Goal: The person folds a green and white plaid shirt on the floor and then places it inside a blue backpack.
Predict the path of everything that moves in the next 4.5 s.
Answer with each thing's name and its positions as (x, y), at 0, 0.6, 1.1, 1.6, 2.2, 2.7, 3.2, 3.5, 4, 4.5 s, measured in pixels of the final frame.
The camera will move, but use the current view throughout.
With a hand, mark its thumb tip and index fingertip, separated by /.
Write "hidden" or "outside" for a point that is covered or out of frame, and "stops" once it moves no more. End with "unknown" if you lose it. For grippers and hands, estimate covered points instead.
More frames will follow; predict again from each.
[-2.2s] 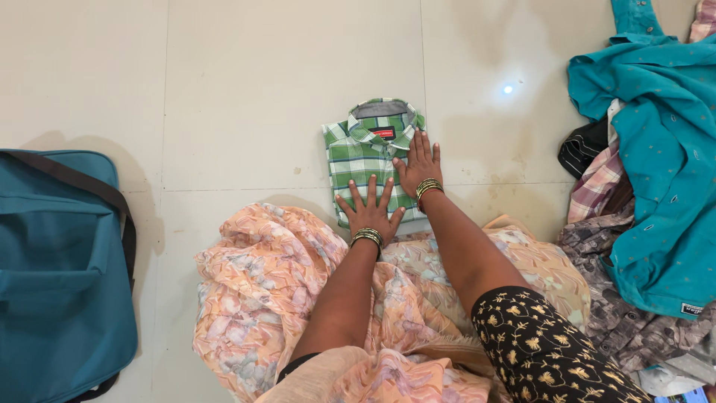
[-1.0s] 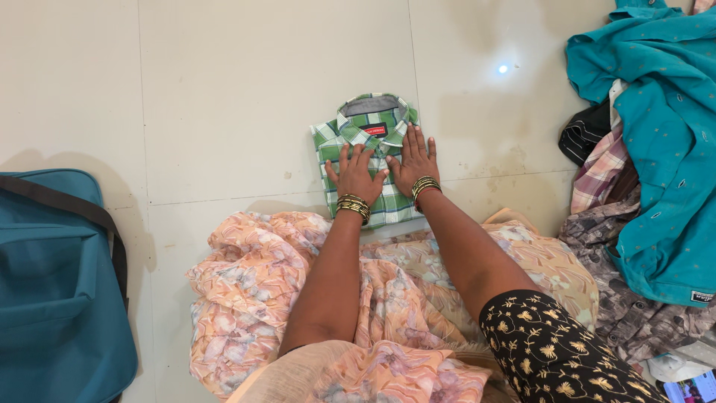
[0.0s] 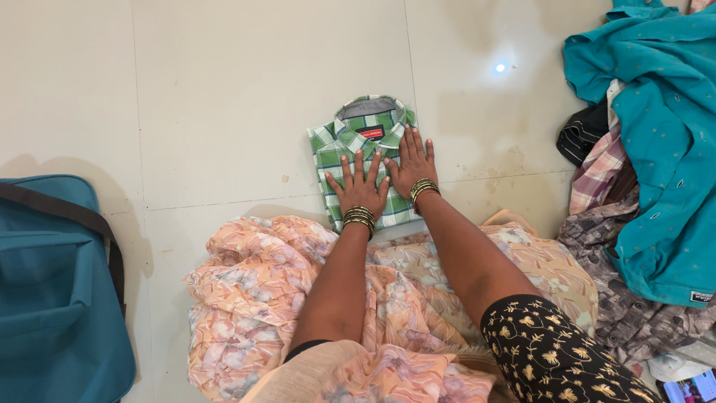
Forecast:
right hand: (387, 159)/(405, 133) (381, 146)/(402, 122) (373, 142)/(391, 123) (380, 147)/(392, 126) (379, 150)/(391, 127) (378, 149)/(387, 128) (374, 147)/(380, 141) (373, 142)/(378, 136) (312, 183)/(321, 146) (356, 199)/(354, 157)

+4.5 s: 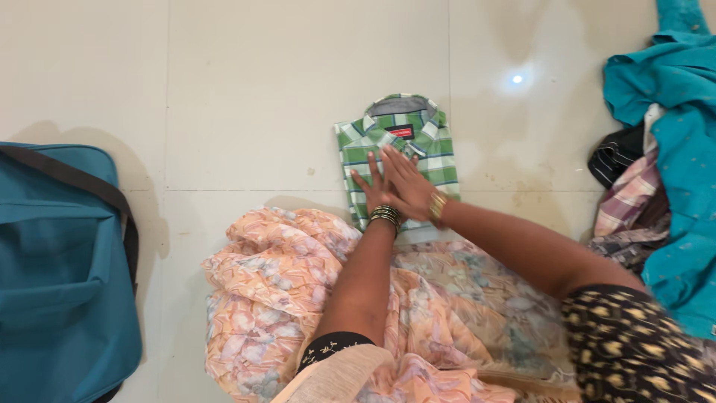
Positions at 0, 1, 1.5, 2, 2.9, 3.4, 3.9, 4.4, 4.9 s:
green and white plaid shirt: (399, 159) (399, 159) (394, 172) (392, 172) (399, 179) (399, 172) stops
left hand: (418, 193)/(414, 156) (414, 184)/(408, 156) (365, 209)/(349, 209) (361, 202)/(354, 202) (369, 212)/(366, 204) (403, 218)/(395, 199) (415, 248)/(412, 202) (406, 231)/(407, 205) (407, 224)/(408, 204)
right hand: (384, 197)/(385, 154) (413, 178)/(437, 144) (441, 199)/(450, 198) (446, 185)/(450, 184) (447, 182)/(462, 176) (409, 204)/(418, 195) (411, 195)/(416, 192) (398, 193)/(418, 193) (403, 164)/(417, 188)

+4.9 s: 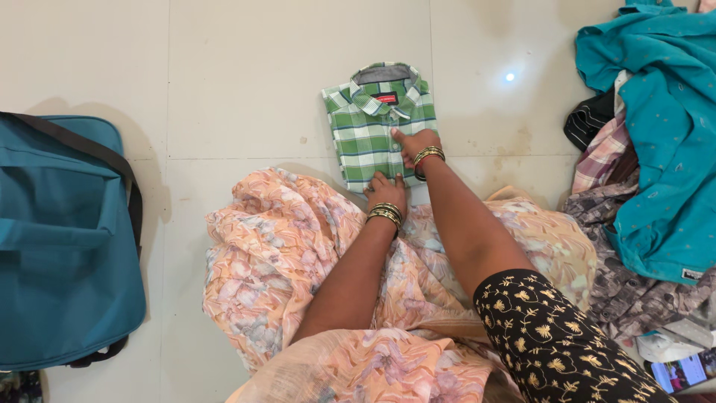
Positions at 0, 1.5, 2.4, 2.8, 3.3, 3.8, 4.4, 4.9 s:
green and white plaid shirt: (381, 128) (386, 132) (387, 135) (382, 142) (383, 139) (376, 138) (376, 136) (220, 78)
teal blue backpack: (67, 241) outside (158, 174) (132, 189) (132, 189) (132, 189) (132, 189) (155, 187)
left hand: (397, 190)/(397, 172) (42, 240)/outside (237, 232)/(238, 234) (343, 191)/(322, 162) (355, 162)/(319, 152) (364, 151)/(356, 156) (377, 146)/(360, 130) (275, 187)/(271, 181)
right hand: (391, 129)/(404, 153) (391, 172)/(410, 149) (393, 168)/(410, 154) (425, 130)/(433, 132) (416, 141)/(429, 139) (399, 135)/(421, 119) (401, 148)/(409, 130) (323, 70)/(303, 46)

